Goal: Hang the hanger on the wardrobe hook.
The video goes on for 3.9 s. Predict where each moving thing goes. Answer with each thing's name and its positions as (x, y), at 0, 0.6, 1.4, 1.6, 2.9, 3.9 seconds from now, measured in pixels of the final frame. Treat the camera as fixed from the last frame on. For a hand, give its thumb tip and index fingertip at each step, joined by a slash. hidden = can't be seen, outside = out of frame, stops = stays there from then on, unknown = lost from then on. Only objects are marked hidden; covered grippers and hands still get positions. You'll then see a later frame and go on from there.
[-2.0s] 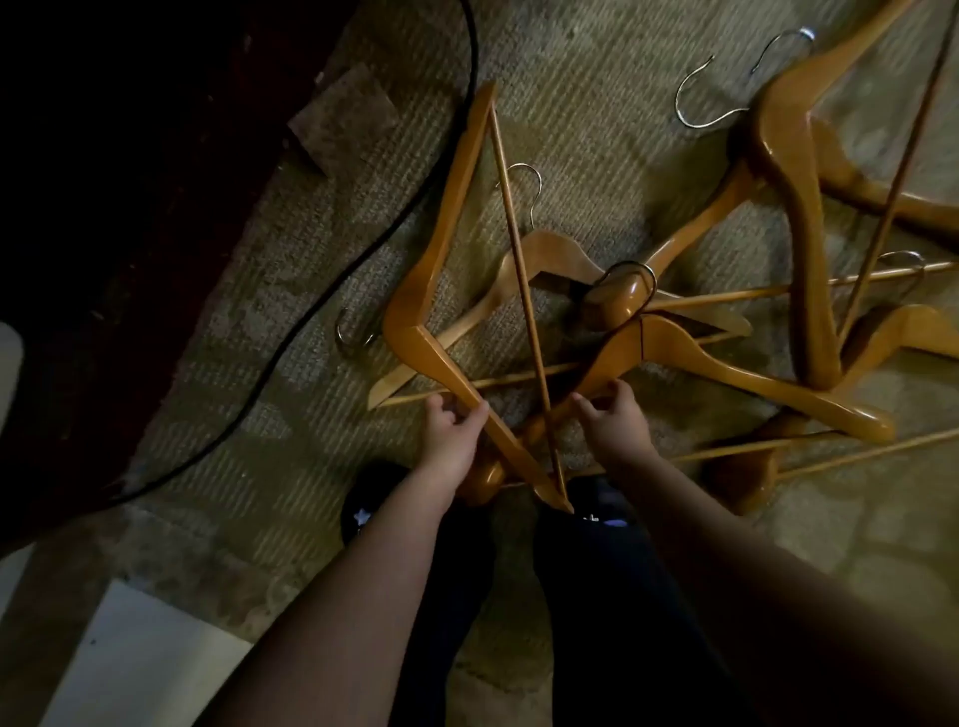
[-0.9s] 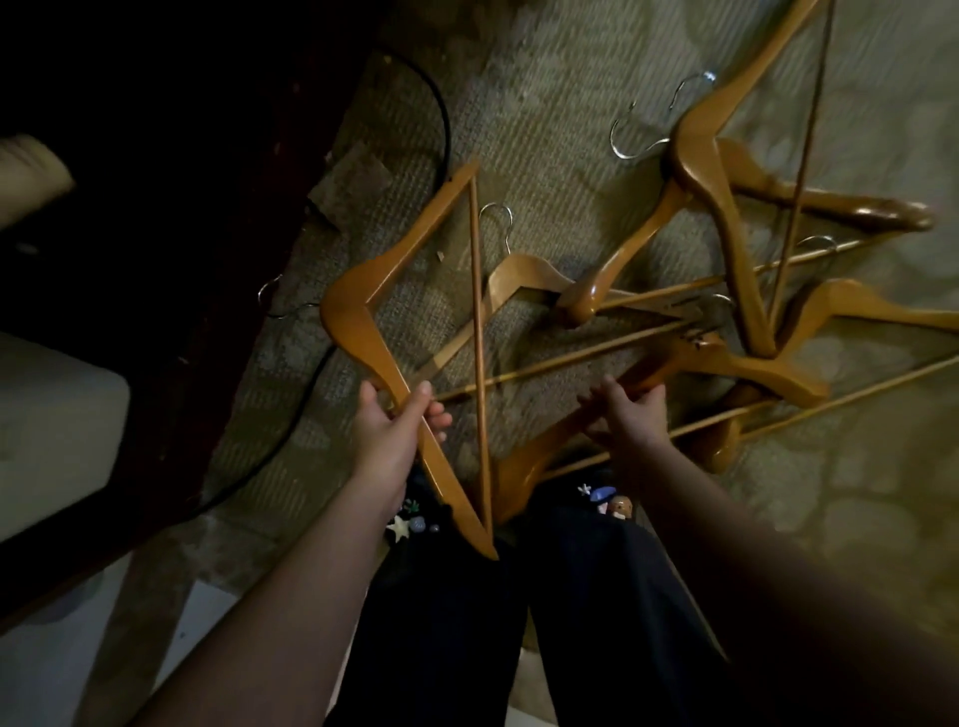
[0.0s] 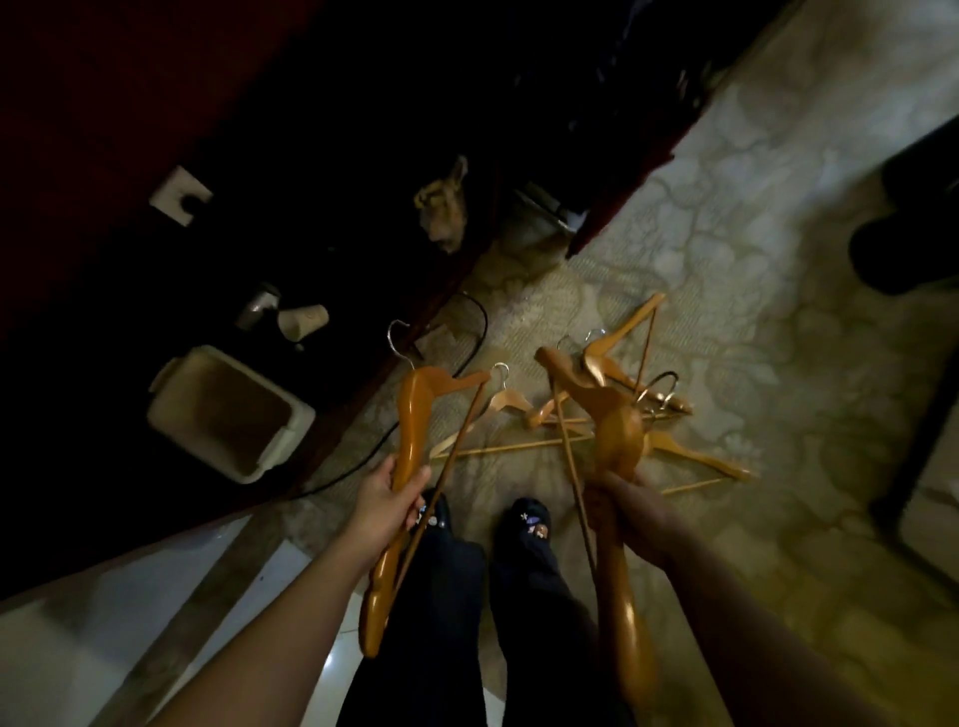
slim notched wooden hanger: (415, 408) (222, 569) outside outside outside outside
wide-shouldered wooden hanger: (617, 430) (478, 464) (468, 626) (442, 709) outside outside
left hand: (428, 470)/(427, 469) (274, 662)/(274, 644) outside outside outside outside
right hand: (587, 481)/(591, 489) (495, 522)/(513, 547) (510, 639)/(505, 604) (488, 711)/(494, 684) outside outside

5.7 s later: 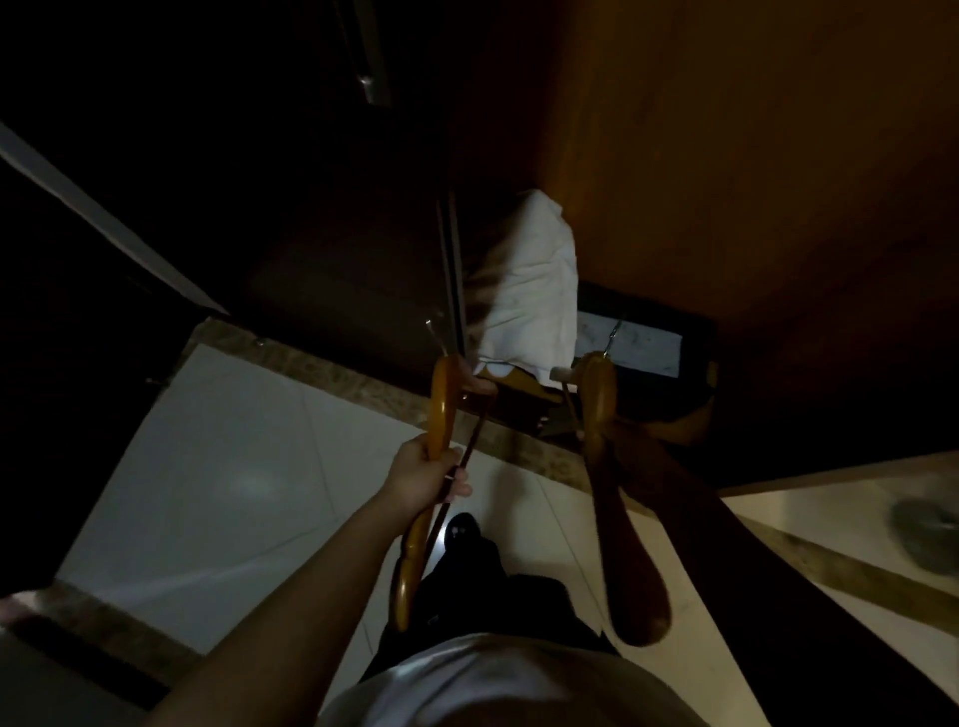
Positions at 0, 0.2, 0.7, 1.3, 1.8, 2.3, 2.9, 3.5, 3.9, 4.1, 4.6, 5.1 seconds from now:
slim notched wooden hanger: (444, 393) (501, 394) (594, 421) (624, 346) (548, 370) (769, 113) outside hidden hidden hidden hidden hidden
wide-shouldered wooden hanger: (598, 393) (608, 398) (615, 432) (661, 383) (746, 422) outside outside hidden hidden hidden hidden hidden
left hand: (456, 451)/(457, 457) (517, 461)/(513, 458) (594, 532)/(584, 478) (613, 503)/(607, 418) (548, 452)/(549, 449) (765, 233)/(776, 257) outside unknown
right hand: (583, 411)/(581, 424) (584, 426)/(579, 422) (579, 456)/(574, 448) (643, 395)/(658, 344) (753, 448)/(781, 400) outside outside unknown

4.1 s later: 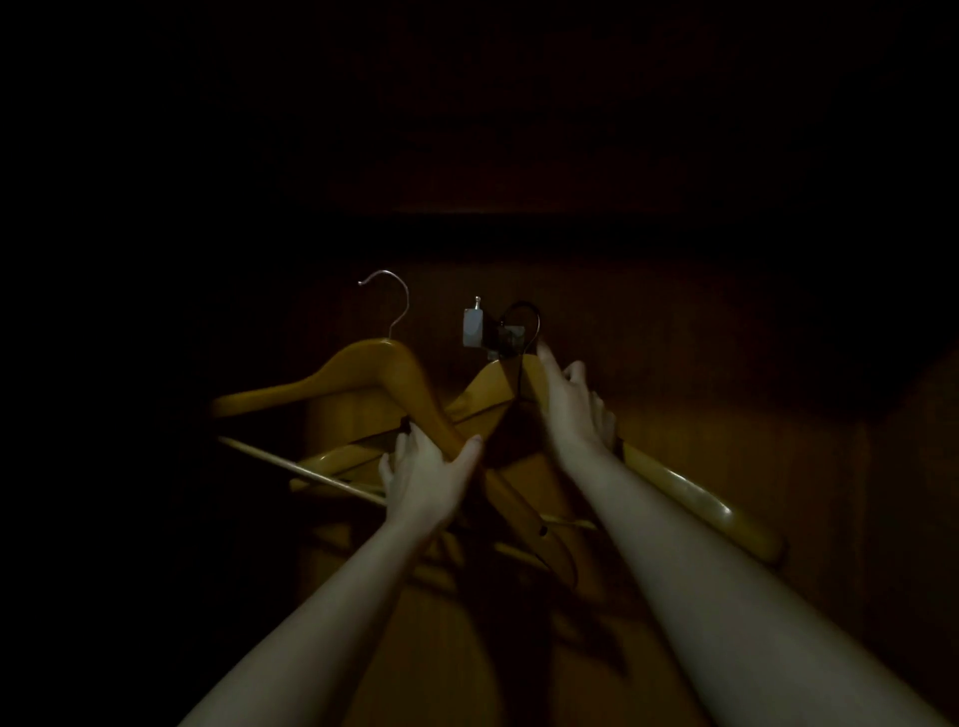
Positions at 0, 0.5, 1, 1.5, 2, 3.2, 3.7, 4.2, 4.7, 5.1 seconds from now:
slim notched wooden hanger: (388, 364) (401, 395) (413, 406) (346, 595) outside (504, 561) (521, 388) (512, 395) (503, 401) (503, 401)
wide-shouldered wooden hanger: (517, 378) (504, 401) (508, 401) (498, 406) (498, 406) (498, 406) hidden hidden hidden hidden
left hand: (476, 428)/(421, 398) (477, 455)/(437, 430) (486, 475)/(441, 439) outside/(416, 661) outside (424, 622)/(432, 542) (469, 425)/(472, 371) unknown
right hand: (547, 404)/(543, 337) (511, 419)/(530, 368) (522, 438)/(541, 384) outside/(477, 692) outside (511, 633)/(518, 517) (553, 430)/(547, 356) unknown

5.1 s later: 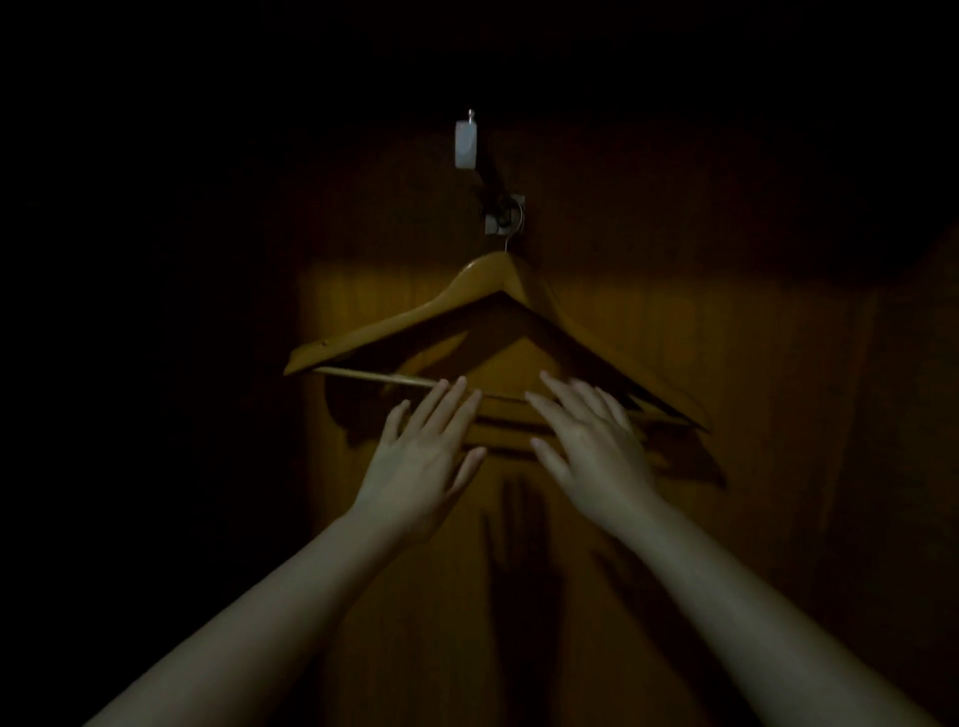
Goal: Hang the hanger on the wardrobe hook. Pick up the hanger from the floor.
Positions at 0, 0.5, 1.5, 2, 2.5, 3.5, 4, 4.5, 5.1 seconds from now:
left hand: (485, 447)/(481, 379) outside/(465, 718) unknown
right hand: (527, 433)/(520, 381) outside/(532, 692) unknown

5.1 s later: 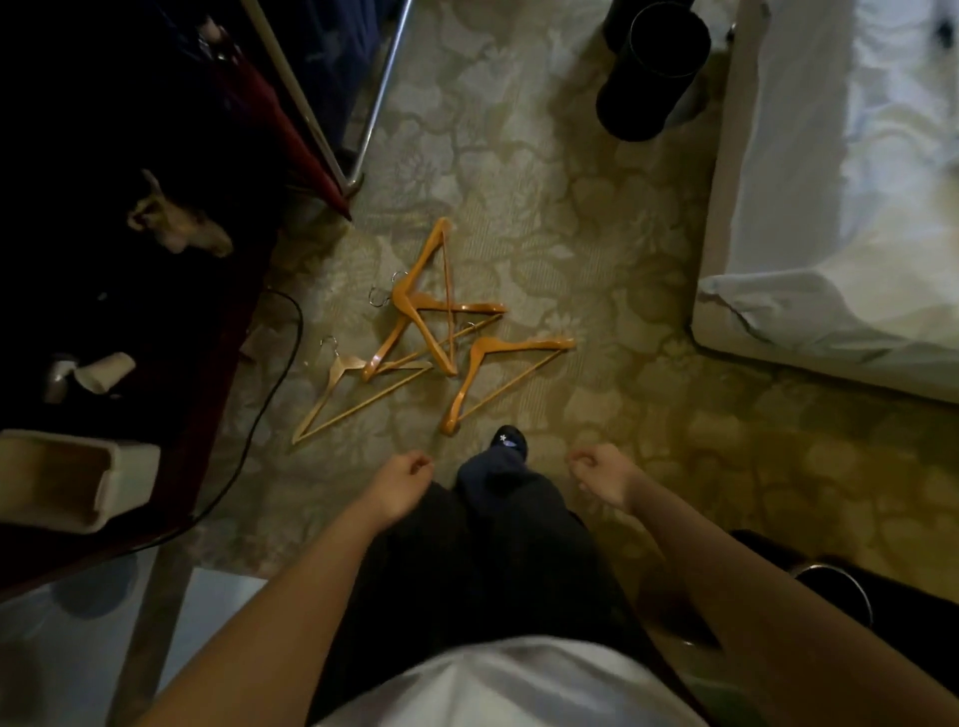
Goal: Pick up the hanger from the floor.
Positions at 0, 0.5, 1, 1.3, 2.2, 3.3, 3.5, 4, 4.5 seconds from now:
wide-shouldered wooden hanger: (482, 346) (482, 346) (482, 346) (480, 347) (480, 345) (526, 326) (527, 316) (513, 331) (526, 333)
left hand: (429, 470)/(437, 478) (440, 417)/(441, 425) (436, 380)/(436, 386) (448, 396)/(445, 391) (461, 395)/(460, 389) (482, 372)/(481, 363) (464, 344)/(461, 342) (430, 324)/(424, 326) (432, 328)/(434, 331)
right hand: (578, 467)/(576, 478) (504, 394)/(500, 404) (475, 375)/(478, 384) (464, 373)/(474, 373) (464, 366)/(474, 370) (498, 339)/(511, 336) (499, 327)/(515, 323) (493, 346)/(505, 337) (504, 349)/(508, 341)

